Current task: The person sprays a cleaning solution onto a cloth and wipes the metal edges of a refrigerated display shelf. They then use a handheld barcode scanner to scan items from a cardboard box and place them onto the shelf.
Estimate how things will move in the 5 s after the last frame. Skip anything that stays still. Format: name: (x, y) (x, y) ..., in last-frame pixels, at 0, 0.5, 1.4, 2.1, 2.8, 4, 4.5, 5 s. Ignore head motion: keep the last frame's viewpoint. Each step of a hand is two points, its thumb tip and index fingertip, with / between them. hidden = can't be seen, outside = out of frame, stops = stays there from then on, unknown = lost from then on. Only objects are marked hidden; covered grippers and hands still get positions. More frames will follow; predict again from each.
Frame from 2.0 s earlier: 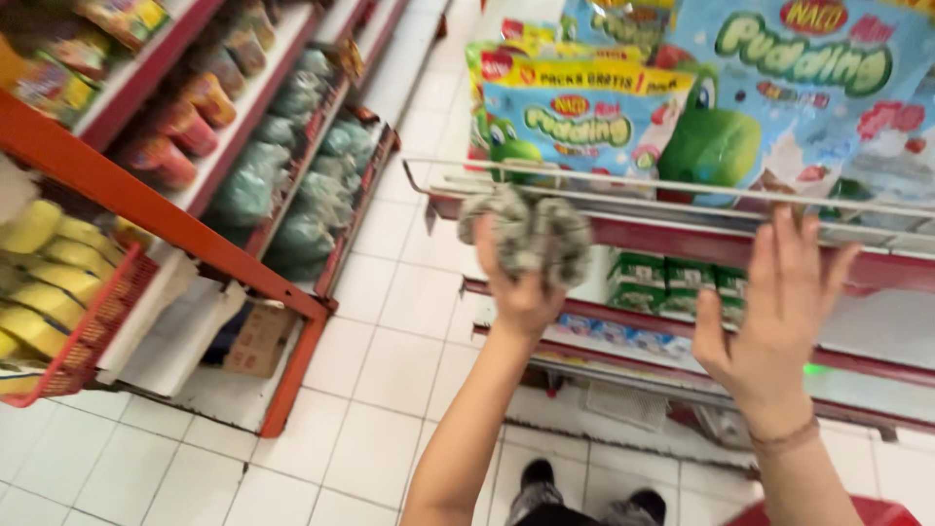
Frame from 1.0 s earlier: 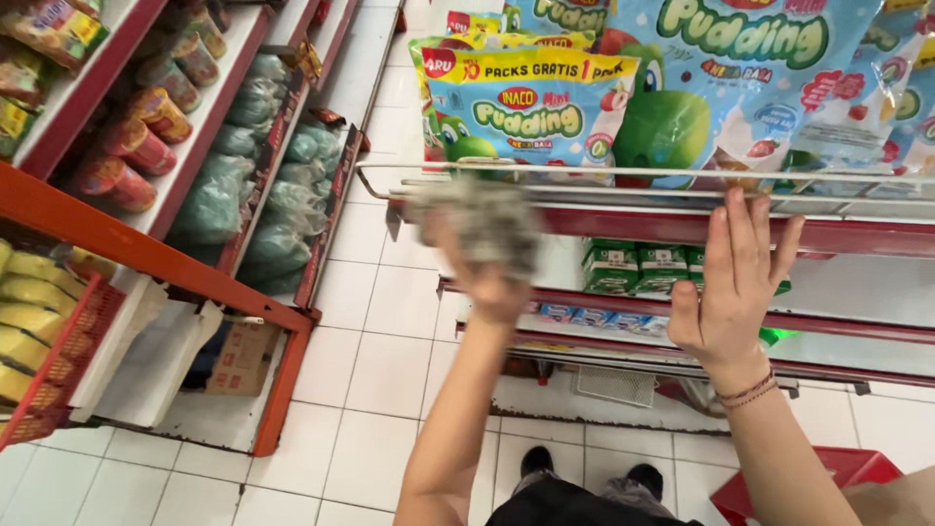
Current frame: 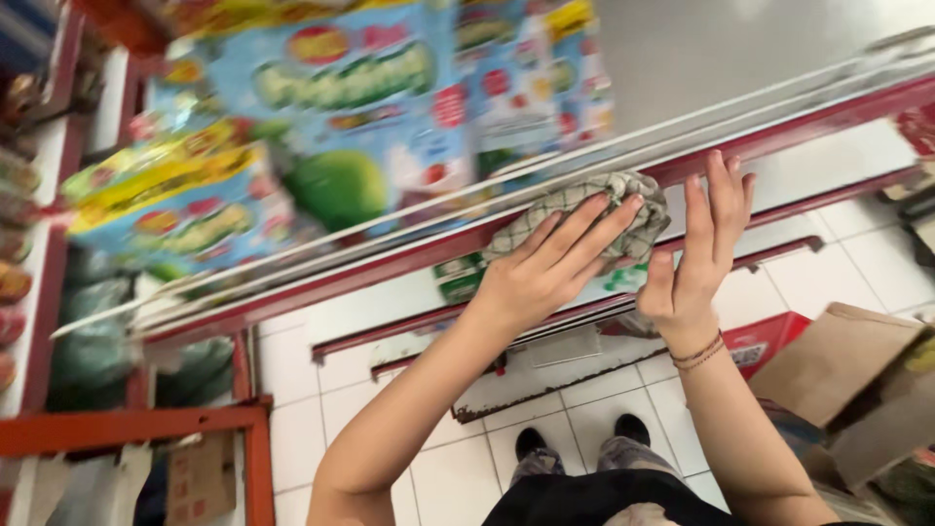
green checkered cloth: (584, 216) (846, 118) (880, 112) (287, 285) (407, 304) (458, 285) (729, 173) outside
left hand: (603, 246)/(621, 204) (861, 151)/outside (892, 141)/outside (323, 277)/(259, 319) (417, 314)/(422, 275) (483, 298)/(481, 246) (750, 192)/(789, 134) outside
right hand: (660, 245)/(693, 174) outside outside (487, 271)/(464, 239) (476, 292)/(467, 278) (540, 275)/(546, 264) (833, 198)/(857, 181) outside

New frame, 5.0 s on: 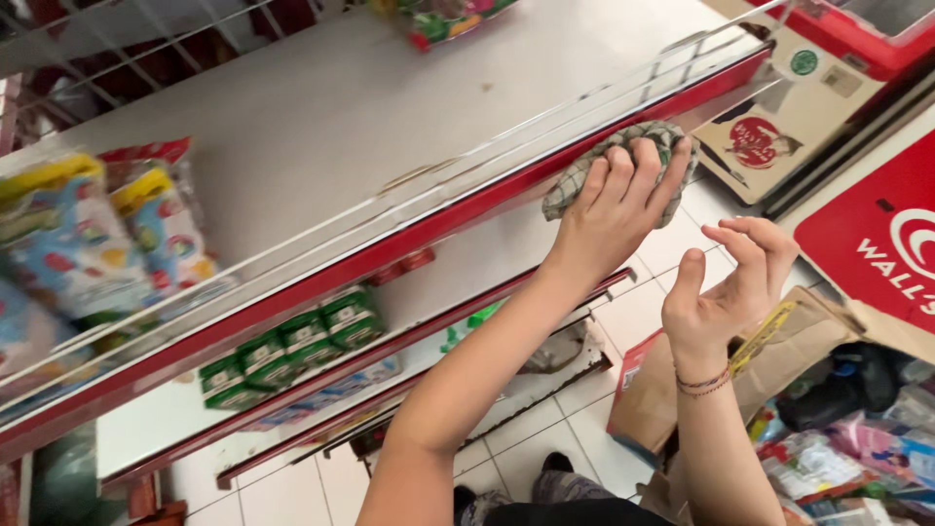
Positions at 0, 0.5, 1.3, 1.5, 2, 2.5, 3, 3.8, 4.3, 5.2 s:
green checkered cloth: (621, 171) (758, 117) (640, 128) (704, 93) (433, 218) outside outside (193, 475) (300, 421) (587, 269)
left hand: (643, 182)/(673, 134) (757, 137)/(824, 72) (661, 134)/(710, 87) (730, 108)/(774, 51) (450, 231)/(451, 191) outside outside (224, 468)/(215, 457) (325, 429)/(336, 410) (603, 285)/(624, 257)
right hand: (694, 245)/(709, 235) (755, 240)/(768, 231) (719, 233)/(727, 218) (716, 238)/(724, 221) (507, 265)/(524, 202) (173, 472)/(123, 439) (177, 507)/(137, 487) (317, 491)/(294, 468) (385, 466)/(365, 441) (634, 356)/(627, 326)

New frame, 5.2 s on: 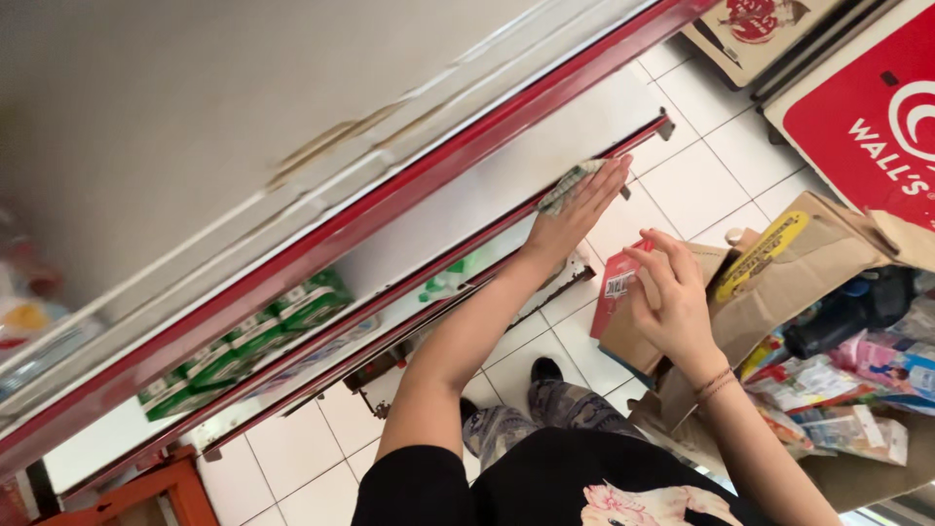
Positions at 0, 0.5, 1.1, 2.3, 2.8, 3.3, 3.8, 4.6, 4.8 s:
green checkered cloth: (577, 186) (616, 144) (379, 291) (153, 476) (164, 476) (161, 481) (300, 377) (567, 214) (603, 196)
left hand: (596, 203)/(622, 168) (642, 178)/(655, 152) (408, 316)/(416, 301) (183, 487)/(163, 480) (191, 477)/(173, 454) (185, 483)/(165, 454) (334, 383)/(317, 352) (575, 232)/(589, 193) (612, 210)/(627, 173)
right hand: (636, 285)/(629, 253) (654, 287)/(650, 256) (448, 332)/(425, 311) (293, 429)/(261, 407) (306, 422)/(272, 406) (305, 426)/(269, 406) (348, 386)/(315, 362) (609, 300)/(605, 273) (641, 293)/(640, 267)

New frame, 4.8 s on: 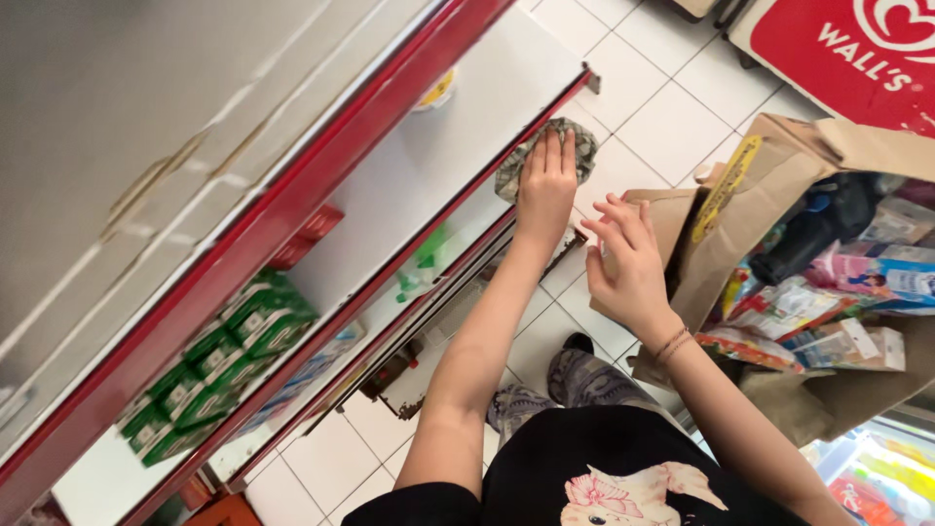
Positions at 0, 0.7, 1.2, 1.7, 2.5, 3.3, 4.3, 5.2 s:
green checkered cloth: (545, 159) (683, 163) (920, 302) (860, 272) (876, 275) (881, 283) (888, 255) (871, 302)
open cardboard box of groceries: (811, 278) (811, 278) (811, 278) (811, 278) (744, 246) (756, 240) (738, 271) (743, 294)
black handheld barcode scanner: (815, 228) (815, 228) (774, 161) (837, 177) (877, 148) stops
left hand: (558, 171)/(563, 131) (659, 197)/(661, 138) (744, 213)/(760, 161) (778, 227)/(801, 139) (805, 224)/(804, 179) (699, 267)/(662, 280) (689, 211)/(658, 226) (767, 197)/(757, 176)
right hand: (594, 252)/(585, 226) (718, 232)/(747, 180) (904, 295)/outside (820, 283)/(848, 250) (868, 307)/(906, 300) (920, 310)/(933, 301) outside (918, 344)/(921, 367)

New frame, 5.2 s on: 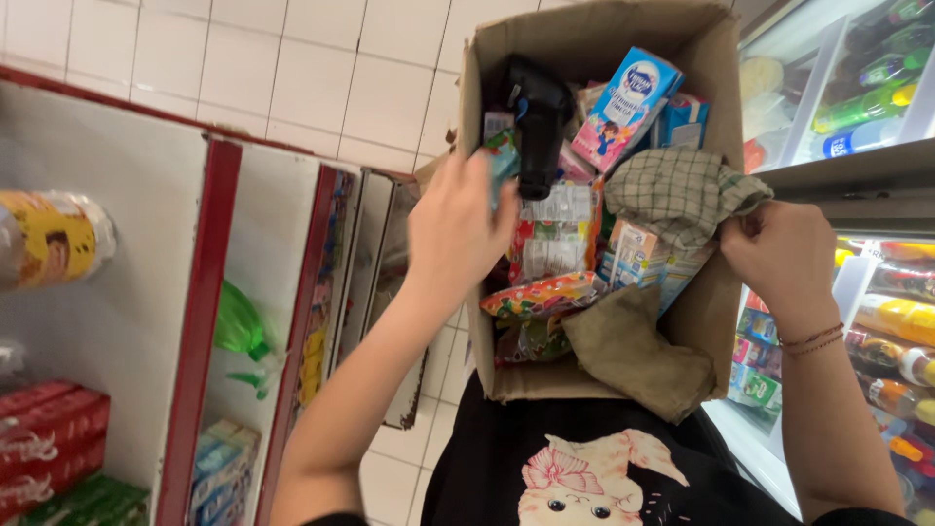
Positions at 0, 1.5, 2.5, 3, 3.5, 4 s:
green checkered cloth: (681, 194) (713, 246) (643, 135) (610, 116) (602, 121) (571, 127)
open cardboard box of groceries: (602, 205) (624, 265) (573, 171) (552, 169) (543, 179) (527, 180)
black handheld barcode scanner: (536, 117) (536, 117) (536, 117) (536, 117) (536, 117) (432, 81)
left hand: (505, 190)/(483, 174) (499, 272)/(482, 295) (445, 213)/(435, 238) (432, 212)/(424, 232) (420, 215)/(406, 232) (477, 97)/(450, 45)
right hand: (734, 218)/(749, 234) (767, 275)/(764, 294) (708, 145)/(719, 152) (661, 116)/(668, 118) (649, 118)/(657, 128) (664, 108)/(687, 113)

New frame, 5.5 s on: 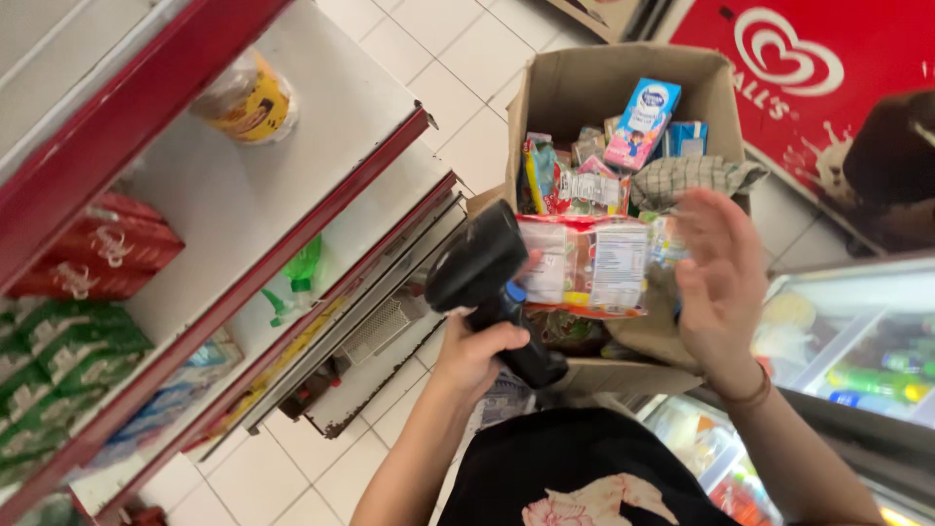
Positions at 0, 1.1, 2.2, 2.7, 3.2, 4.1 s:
black handheld barcode scanner: (489, 285) outside hidden hidden hidden (473, 312)
red and white jelly snack packet: (581, 264) (359, 262) outside outside outside hidden
left hand: (518, 347)/(515, 261) outside/(309, 447) outside outside outside (517, 319)/(505, 284)
right hand: (661, 271)/(693, 218) (386, 308)/(376, 273) outside outside outside (570, 256)/(567, 200)

